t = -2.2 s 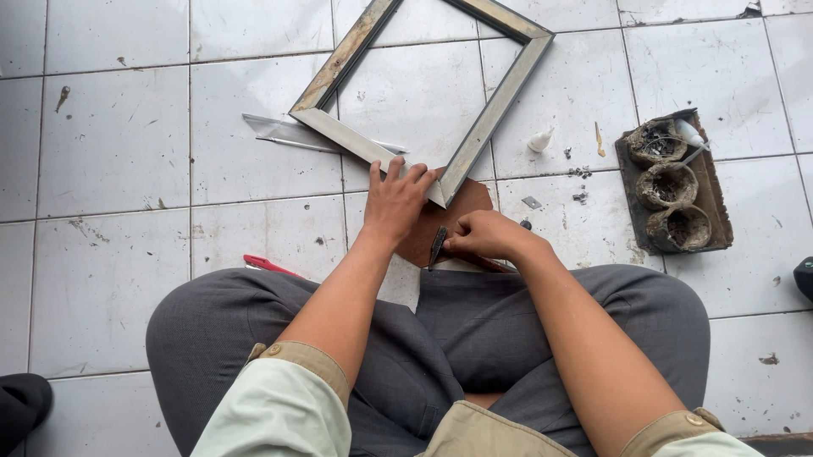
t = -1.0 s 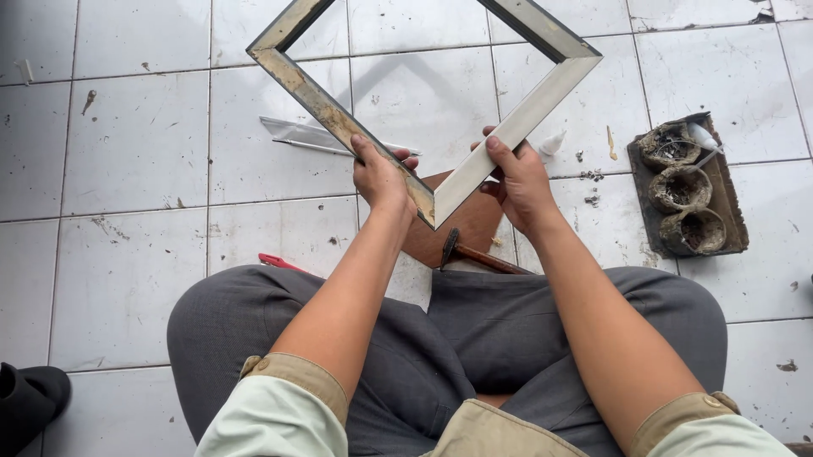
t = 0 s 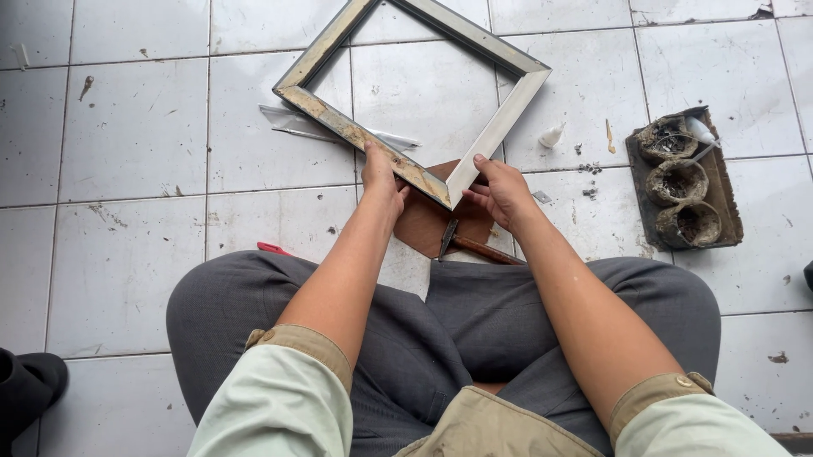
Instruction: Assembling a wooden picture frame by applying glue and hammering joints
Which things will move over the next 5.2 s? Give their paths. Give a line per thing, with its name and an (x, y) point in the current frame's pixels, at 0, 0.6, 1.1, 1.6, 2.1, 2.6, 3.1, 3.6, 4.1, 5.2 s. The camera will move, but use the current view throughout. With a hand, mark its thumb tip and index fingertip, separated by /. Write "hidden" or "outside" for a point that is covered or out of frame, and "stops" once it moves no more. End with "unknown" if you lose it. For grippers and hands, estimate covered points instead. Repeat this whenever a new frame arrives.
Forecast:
wooden picture frame: (413, 84) (411, 101) (411, 101) (413, 90) (406, 96) (405, 90) (402, 87) (402, 88) (402, 90) (399, 98)
small metal nail: hidden hidden hidden hidden (517, 186) (440, 187) (437, 188) (434, 191) stops
left hand: (367, 142)/(378, 164) (424, 104)/(422, 117) (447, 236)/(445, 209) (446, 252)/(442, 212) (441, 256)/(440, 213) (443, 251)/(439, 209) stops
right hand: (474, 155)/(474, 161) (607, 112)/(605, 138) (602, 181)/(596, 176) (587, 176)/(585, 174) (521, 186)/(522, 185) (448, 187)/(442, 181) (442, 190)/(441, 185) (438, 192)/(435, 186) (441, 192)/(440, 187) (459, 200)/(455, 191)

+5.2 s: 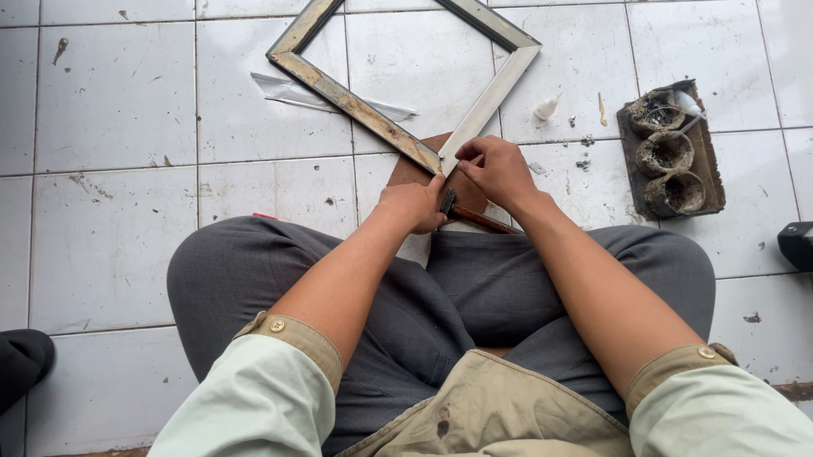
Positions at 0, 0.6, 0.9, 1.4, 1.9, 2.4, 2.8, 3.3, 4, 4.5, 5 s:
small hammer with wooden handle: (475, 217) (475, 217) (475, 217) (475, 217) (478, 179) (461, 156) (464, 145) (456, 164) (455, 159) (456, 164) (475, 176)
left hand: (445, 215)/(439, 176) (444, 215)/(439, 171) (444, 216)/(438, 171) (445, 214)/(438, 172) (438, 214)/(431, 172) (434, 212)/(440, 174) (437, 216)/(442, 175) (438, 216)/(440, 176) (438, 217)/(442, 175) (438, 218)/(439, 179) (437, 194)/(439, 173)
right hand: (462, 164)/(458, 155) (447, 157)/(443, 151) (446, 158)/(442, 152) (462, 146)/(461, 136) (474, 193)/(478, 184) (464, 169)/(455, 145) (468, 157)/(461, 127) (459, 175)/(453, 153) (456, 173)/(449, 146) (460, 176)/(446, 154) (480, 189)/(480, 179)

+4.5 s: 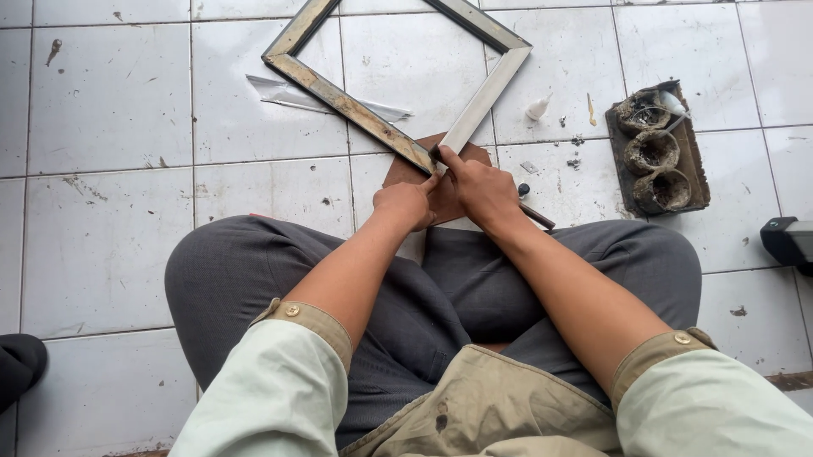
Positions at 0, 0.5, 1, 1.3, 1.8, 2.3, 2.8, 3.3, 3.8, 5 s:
wooden picture frame: (398, 57) (398, 54) (407, 45) (409, 43) (412, 42) (410, 48) (408, 44) stops
small hammer with wooden handle: (451, 160) (470, 172) (482, 209) stops
small metal nail: hidden hidden hidden hidden hidden (499, 112) (445, 155) (445, 142) (456, 130) (464, 129)
left hand: (434, 212)/(434, 175) (433, 189)/(434, 169) (443, 153)/(421, 166) (441, 172)/(420, 178) (440, 177)/(424, 179) (440, 194)/(438, 164) (432, 205)/(441, 170) (435, 145)/(439, 130) (451, 133)/(454, 128) (459, 133)/(463, 131)
right hand: (455, 171)/(441, 149) (475, 184)/(474, 174) (521, 157)/(516, 148) (583, 128)/(582, 127) (566, 138)/(564, 134) (503, 118)/(500, 105) (452, 157)/(437, 131) (452, 146)/(450, 112) (458, 128)/(451, 112) (466, 129)/(459, 119)

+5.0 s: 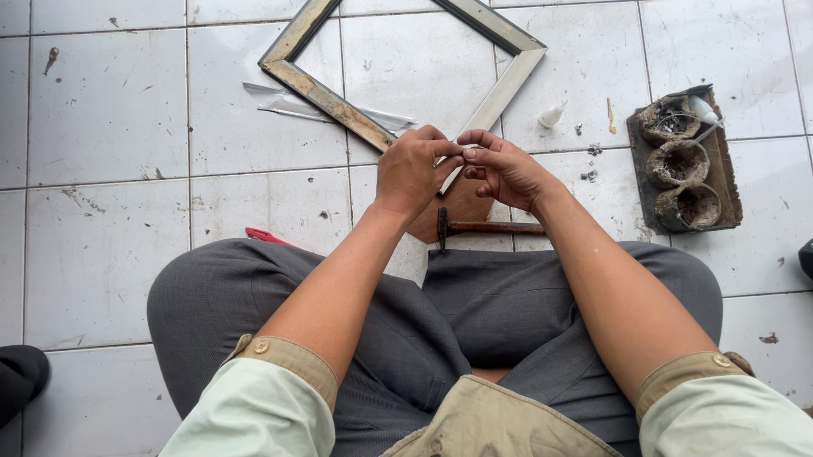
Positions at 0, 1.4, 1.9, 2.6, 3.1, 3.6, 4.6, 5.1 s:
small hammer with wooden handle: (485, 227) (485, 227) (485, 227) (485, 227) (485, 227) (485, 227) (485, 227) (462, 226)
small metal nail: (462, 154) (464, 148) (460, 154) (448, 167) (434, 173) (435, 179) (435, 179) (429, 183)
left hand: (456, 159)/(461, 157) (464, 155)/(462, 146) (462, 159)/(462, 149) (412, 194)/(413, 192) (418, 240)/(438, 189) (420, 242)/(440, 188) (425, 241)/(440, 189) (417, 246)/(439, 194)
right hand: (465, 153)/(458, 140) (463, 141)/(462, 155) (460, 151)/(459, 159) (449, 168)/(454, 167) (442, 178)/(434, 171) (443, 180)/(430, 143) (441, 180)/(433, 137) (463, 239)/(452, 216)

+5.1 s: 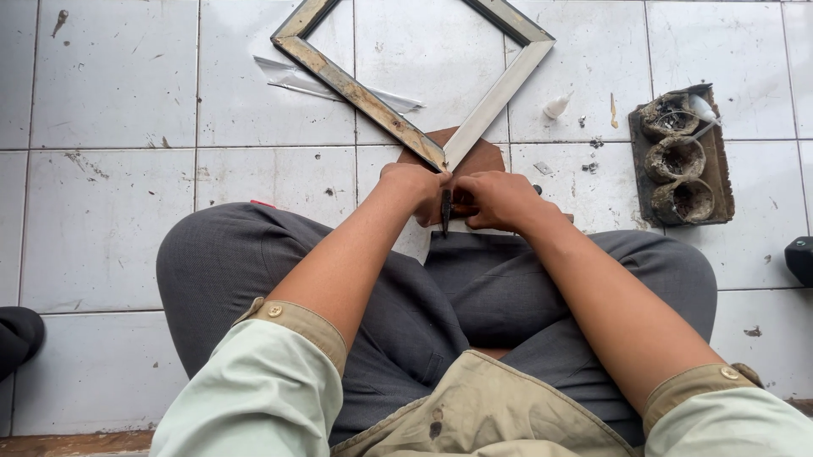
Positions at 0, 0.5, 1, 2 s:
small hammer with wooden handle: (467, 211) (476, 178) (471, 145) (470, 133)
left hand: (426, 224)/(448, 175) (421, 222)/(445, 175) (419, 207)/(443, 167) (414, 197)/(447, 163)
right hand: (471, 218)/(462, 195) (479, 191)/(486, 180) (466, 153)/(475, 143) (466, 141)/(465, 110)

